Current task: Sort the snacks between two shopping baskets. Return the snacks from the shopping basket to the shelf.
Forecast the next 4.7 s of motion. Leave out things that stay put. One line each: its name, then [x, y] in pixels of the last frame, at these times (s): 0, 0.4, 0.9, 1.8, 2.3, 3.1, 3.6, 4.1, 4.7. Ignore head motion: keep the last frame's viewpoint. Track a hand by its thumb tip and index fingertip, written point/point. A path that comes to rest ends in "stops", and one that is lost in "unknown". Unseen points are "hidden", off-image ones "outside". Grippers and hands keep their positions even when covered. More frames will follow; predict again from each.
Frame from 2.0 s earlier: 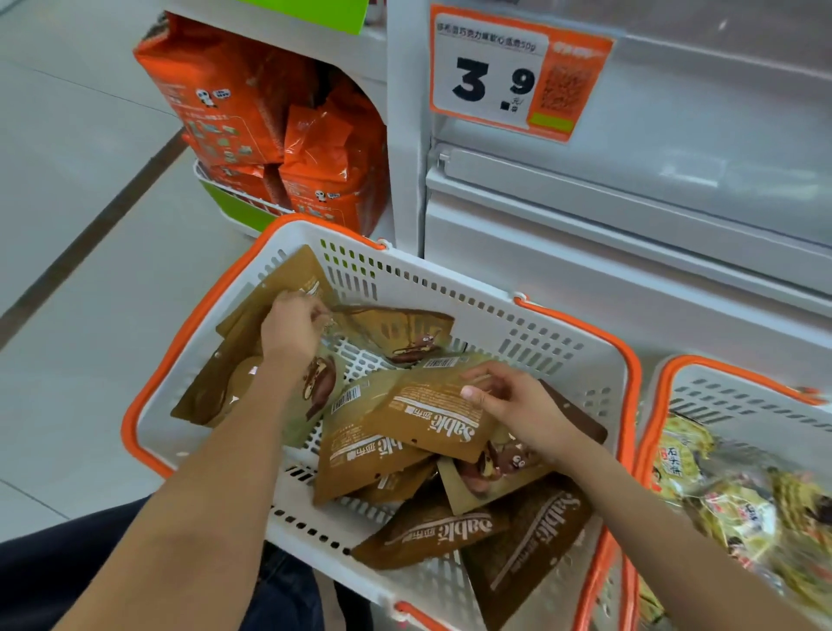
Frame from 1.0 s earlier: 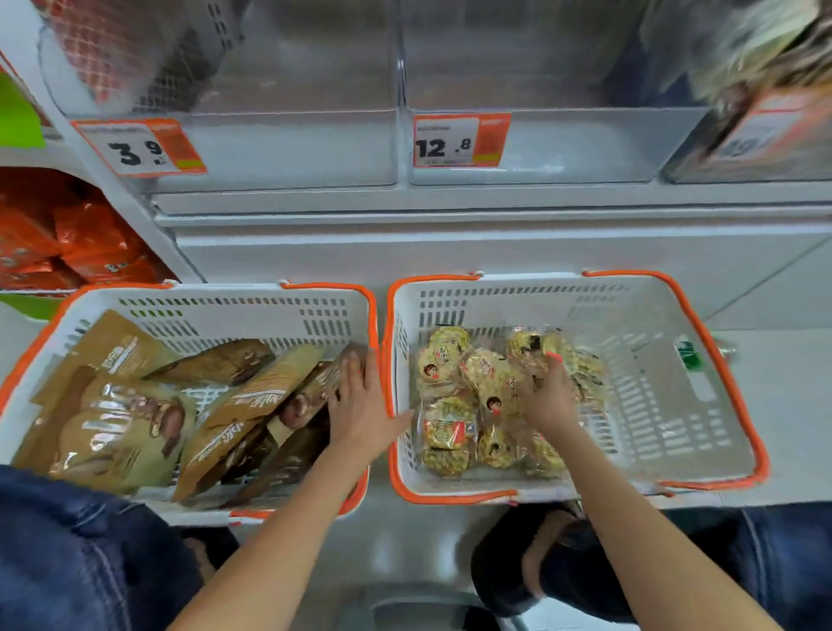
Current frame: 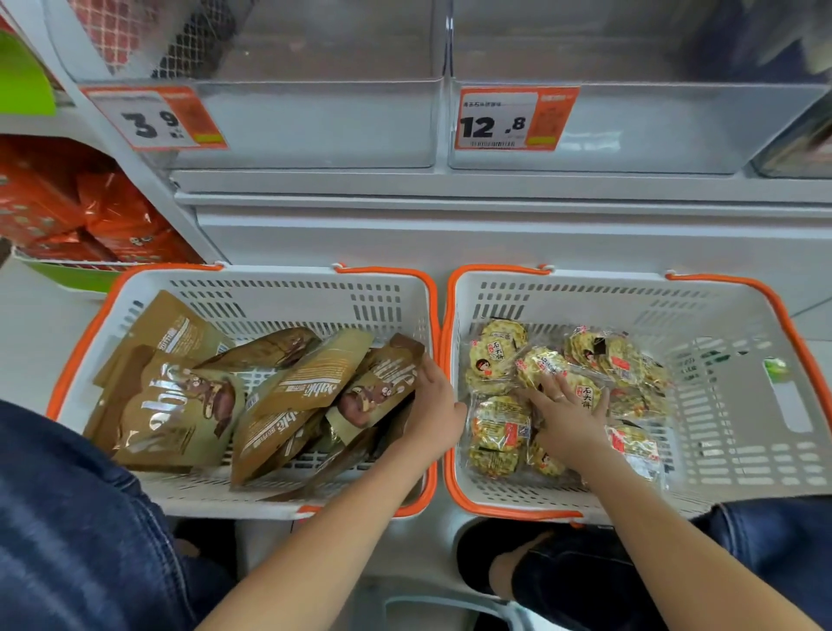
brown Sablé cookie pouch: hidden hidden [370, 377] [328, 349] [329, 362] [325, 387] [338, 344] [397, 312] [345, 389]
brown Sablé cookie pouch: [335, 466] [335, 466] [335, 466] [335, 466] [335, 466] [335, 466] [335, 466] [391, 442] [248, 321]
brown Sablé cookie pouch: hidden hidden hidden [245, 408] [255, 430] stops
brown Sablé cookie pouch: [179, 414] [179, 414] [179, 414] [179, 414] [170, 394] [203, 383] [181, 406] [177, 405] hidden
left hand: [456, 400]/[421, 349] [370, 377]/[373, 356] [265, 399]/[273, 396] [219, 375]/[215, 370] [164, 396]/[104, 380] [181, 381]/[191, 370] [234, 403]/[259, 373] [411, 447]/[397, 441] [240, 297]/[245, 306]
right hand: [550, 426]/[520, 382] [430, 357]/[416, 333] [371, 422]/[330, 412] [373, 329]/[368, 331] [368, 351]/[361, 338] [360, 384]/[346, 379] [393, 300]/[382, 312] [453, 279]/[439, 292] [365, 288]/[364, 306]

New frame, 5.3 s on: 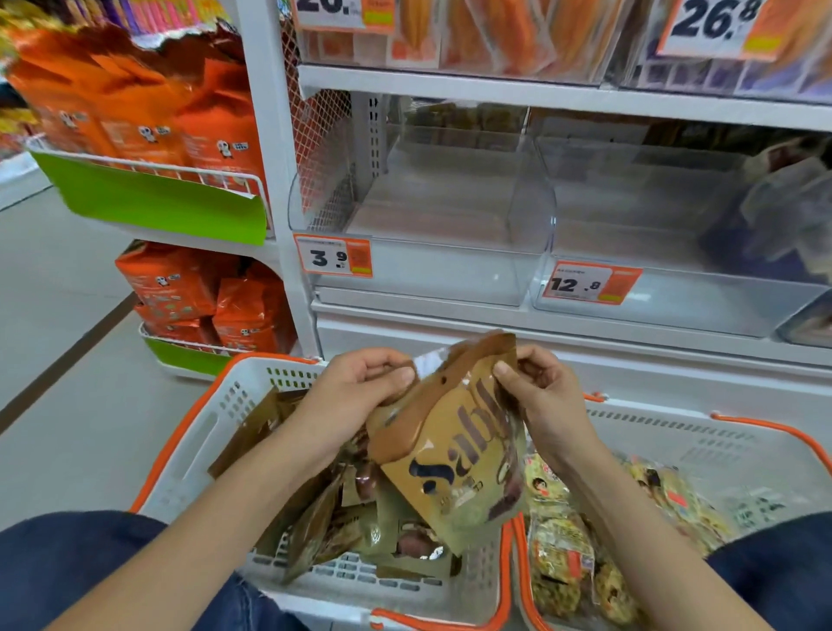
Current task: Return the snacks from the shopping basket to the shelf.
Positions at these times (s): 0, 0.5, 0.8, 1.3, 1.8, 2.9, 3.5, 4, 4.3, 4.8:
brown Sablé cookie pouch: [455, 449] [442, 410] [434, 351] [409, 107] [398, 150] [385, 170] [390, 161] stops
brown Sablé cookie pouch: [391, 464] [391, 464] [391, 464] [391, 464] [391, 464] [391, 464] [391, 464] [396, 477] [395, 473] [458, 444]
brown Sablé cookie pouch: [312, 523] [312, 523] [312, 523] hidden hidden hidden hidden [334, 492] [312, 491] [318, 402]
left hand: [412, 370]/[424, 370] [394, 343]/[403, 341] [380, 271]/[385, 266] [353, 126]/[358, 95] [347, 130]/[356, 142] [347, 192]/[351, 207] [351, 392]/[365, 363] [323, 496]/[328, 487] [284, 508]/[282, 506] [292, 361]/[305, 358]
right hand: [494, 366]/[494, 365] [504, 353]/[514, 328] [505, 287]/[485, 294] [478, 63]/[469, 52] [447, 124]/[445, 149] [411, 178]/[420, 179] [436, 393]/[431, 378] [429, 456]/[452, 481] [430, 472]/[434, 483] [472, 395]/[471, 399]

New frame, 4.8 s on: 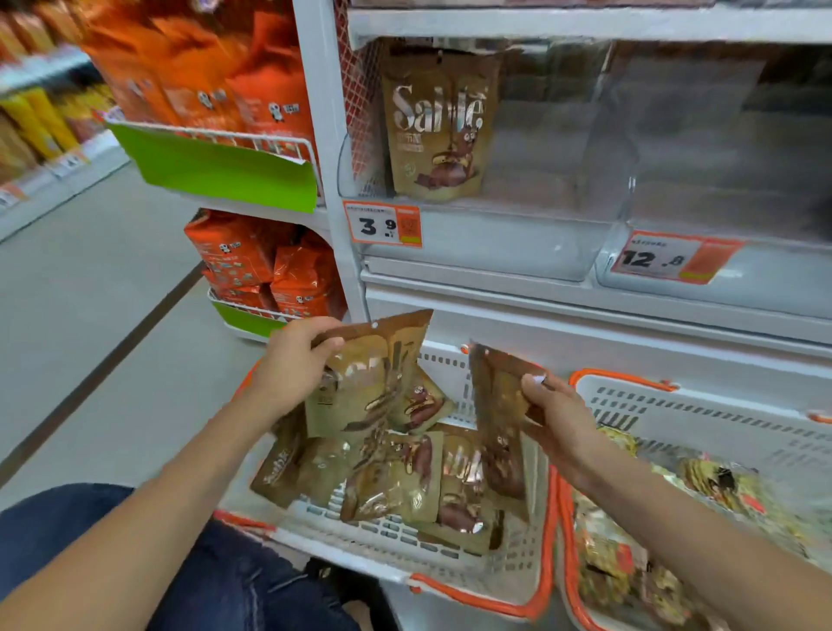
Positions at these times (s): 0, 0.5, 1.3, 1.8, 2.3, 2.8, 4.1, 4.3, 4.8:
brown Sablé cookie pouch: [503, 429] [551, 346] [556, 298] [519, 300] [456, 121] [444, 117] [435, 162] [433, 165] [442, 162]
brown Sablé cookie pouch: [364, 375] [452, 309] hidden hidden hidden hidden hidden hidden hidden
left hand: [338, 334]/[351, 332] [477, 262]/[511, 239] [538, 252]/[533, 259] [477, 265]/[479, 262] [398, 108]/[382, 60] [384, 103]/[384, 90] [388, 149]/[369, 105] [393, 154]/[369, 101] [398, 183]/[368, 142]
right hand: [520, 378]/[519, 383] [654, 255]/[643, 252] [664, 223]/[669, 239] [616, 234]/[603, 217] outside [501, 35]/[494, 61] [476, 127]/[468, 127] [477, 129]/[474, 121] [472, 182]/[481, 169]

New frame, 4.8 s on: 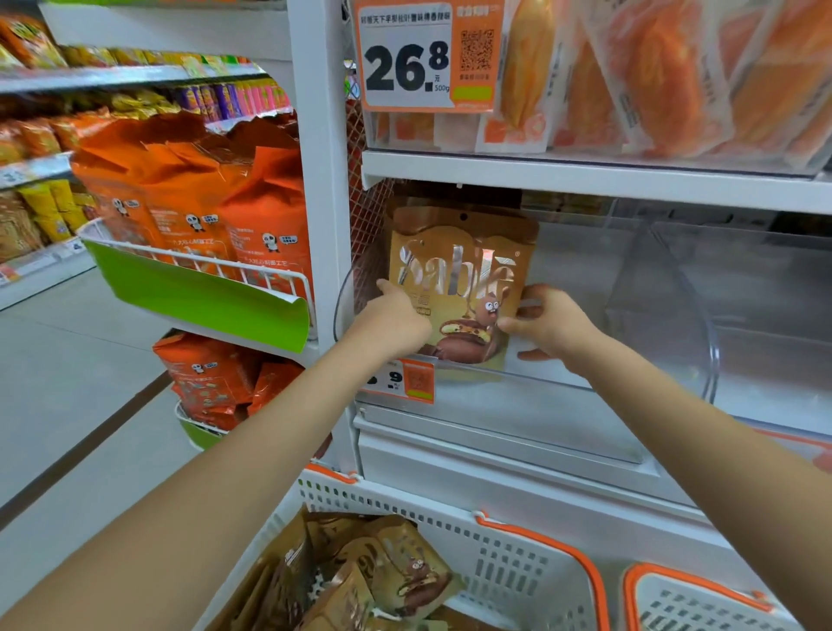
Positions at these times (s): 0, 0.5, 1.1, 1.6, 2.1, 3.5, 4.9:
brown Sablé cookie pouch: [458, 286] [451, 277] [442, 295] [442, 295] [442, 295] [442, 295] hidden
brown Sablé cookie pouch: [338, 604] [338, 604] [338, 604] outside outside [417, 317] [475, 392]
left hand: [409, 319]/[377, 268] [413, 308]/[390, 280] [341, 376]/[370, 340] outside [286, 621]/outside [361, 353]/[372, 326] unknown
right hand: [496, 319]/[505, 302] [496, 311]/[506, 319] [561, 342]/[554, 336] outside outside [473, 336]/[494, 349] outside

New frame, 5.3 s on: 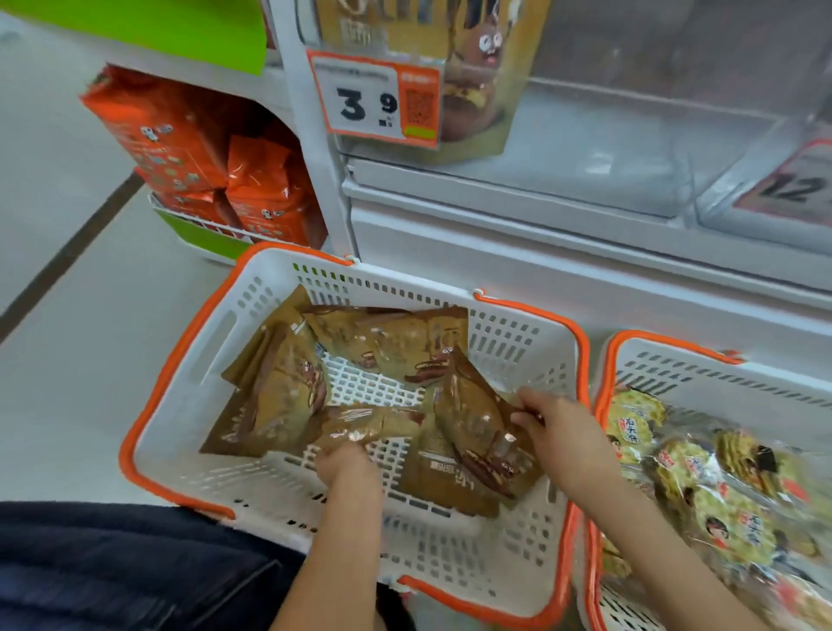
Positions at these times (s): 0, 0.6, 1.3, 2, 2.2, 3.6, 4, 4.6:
brown Sablé cookie pouch: [481, 427] hidden hidden hidden outside outside outside outside
brown Sablé cookie pouch: [364, 424] [546, 118] hidden hidden hidden hidden hidden hidden
left hand: [345, 445]/[339, 445] [459, 259]/[525, 206] outside [609, 267]/[634, 223] [574, 301]/[560, 275] outside outside [589, 3]/outside
right hand: [520, 410]/[523, 425] outside outside outside outside outside outside outside

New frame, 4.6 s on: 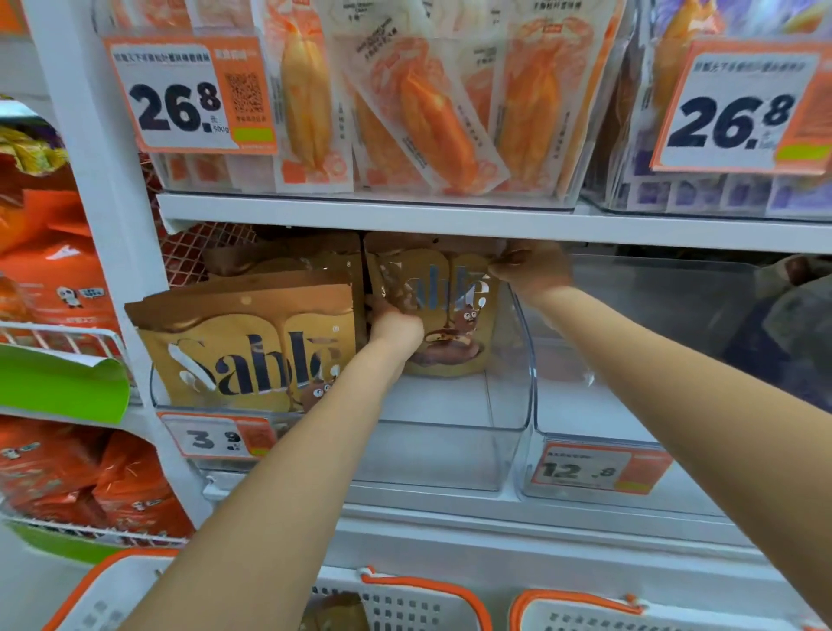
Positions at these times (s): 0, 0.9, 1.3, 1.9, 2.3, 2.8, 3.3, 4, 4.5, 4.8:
brown Sablé cookie pouch: [435, 302] [437, 306] [438, 329] [438, 329] [438, 329] [438, 329] [438, 329] [438, 329] [438, 329] hidden
brown Sablé cookie pouch: outside outside outside outside outside outside outside outside outside [453, 432]
left hand: [405, 323]/[365, 299] [457, 357]/[415, 279] [418, 379]/[445, 364] outside outside outside outside outside outside [337, 423]/[321, 447]
right hand: [493, 264]/[497, 260] [496, 255]/[513, 270] [497, 314]/[515, 305] outside outside/[346, 615] outside/[320, 612] outside outside outside [547, 347]/[554, 387]

